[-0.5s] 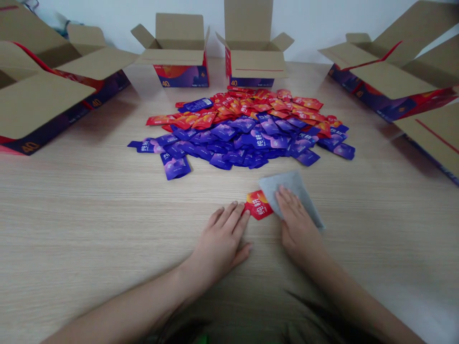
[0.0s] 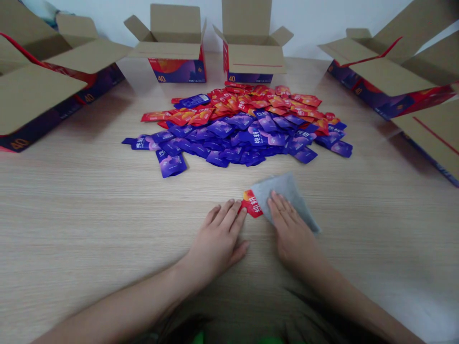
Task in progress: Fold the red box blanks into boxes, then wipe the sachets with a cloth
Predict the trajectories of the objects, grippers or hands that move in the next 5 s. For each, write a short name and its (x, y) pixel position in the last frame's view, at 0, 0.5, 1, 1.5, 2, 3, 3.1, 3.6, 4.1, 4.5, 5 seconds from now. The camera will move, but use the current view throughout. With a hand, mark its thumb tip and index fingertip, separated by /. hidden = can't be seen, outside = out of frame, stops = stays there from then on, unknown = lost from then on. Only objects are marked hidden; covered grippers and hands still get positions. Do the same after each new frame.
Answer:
grey cloth: (283, 201) (276, 199) (265, 198) (269, 196) (274, 213) (280, 220) (293, 218) (265, 214) (269, 206) (275, 205) (289, 205)
right hand: (280, 229)/(265, 200) (276, 226)/(260, 197) (267, 229)/(249, 201) (275, 199)/(282, 172) (274, 209)/(290, 180) (285, 225)/(288, 211) (300, 224)/(298, 220) (278, 200)/(267, 195) (281, 197)/(277, 173) (254, 231)/(247, 196) (273, 223)/(261, 201)

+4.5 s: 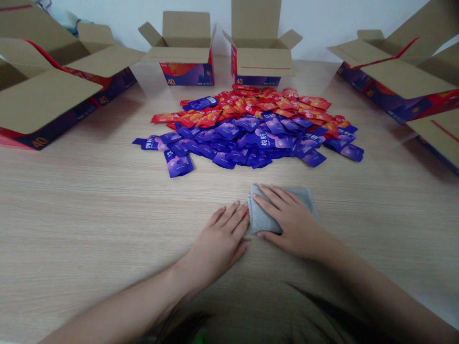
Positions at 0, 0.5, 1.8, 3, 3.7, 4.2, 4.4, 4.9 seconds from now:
grey cloth: (282, 208) (297, 209) (315, 218) (314, 214) (319, 212) (317, 213) (310, 211) (312, 210)
right hand: (259, 234)/(253, 199) (279, 227)/(268, 204) (291, 232)/(279, 208) (293, 228)/(279, 204) (293, 224)/(284, 200) (288, 226)/(277, 203) (286, 225)/(276, 202) (294, 224)/(280, 200)

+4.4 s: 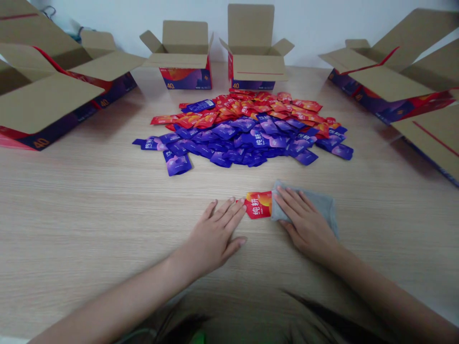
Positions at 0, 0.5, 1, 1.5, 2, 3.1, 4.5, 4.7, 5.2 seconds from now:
grey cloth: (304, 206) (306, 205) (276, 204) (284, 202) (304, 204) (309, 203) (280, 211) (293, 209) (291, 209)
right hand: (281, 220)/(272, 198) (289, 220)/(275, 197) (267, 221)/(246, 203) (273, 218)/(253, 199) (290, 218)/(271, 194) (291, 212)/(277, 191) (273, 226)/(251, 209) (285, 224)/(263, 204) (285, 224)/(262, 205)

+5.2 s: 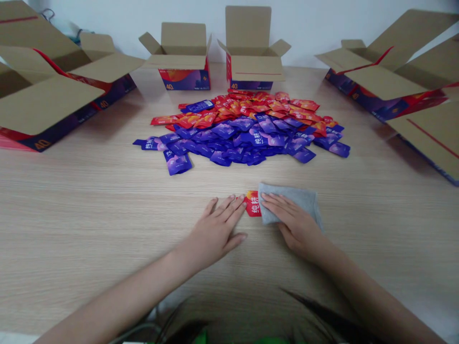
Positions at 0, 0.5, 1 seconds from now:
grey cloth: (289, 205) (274, 209) (273, 206)
right hand: (283, 221)/(261, 202) (266, 225)/(244, 209) (269, 220)/(248, 207)

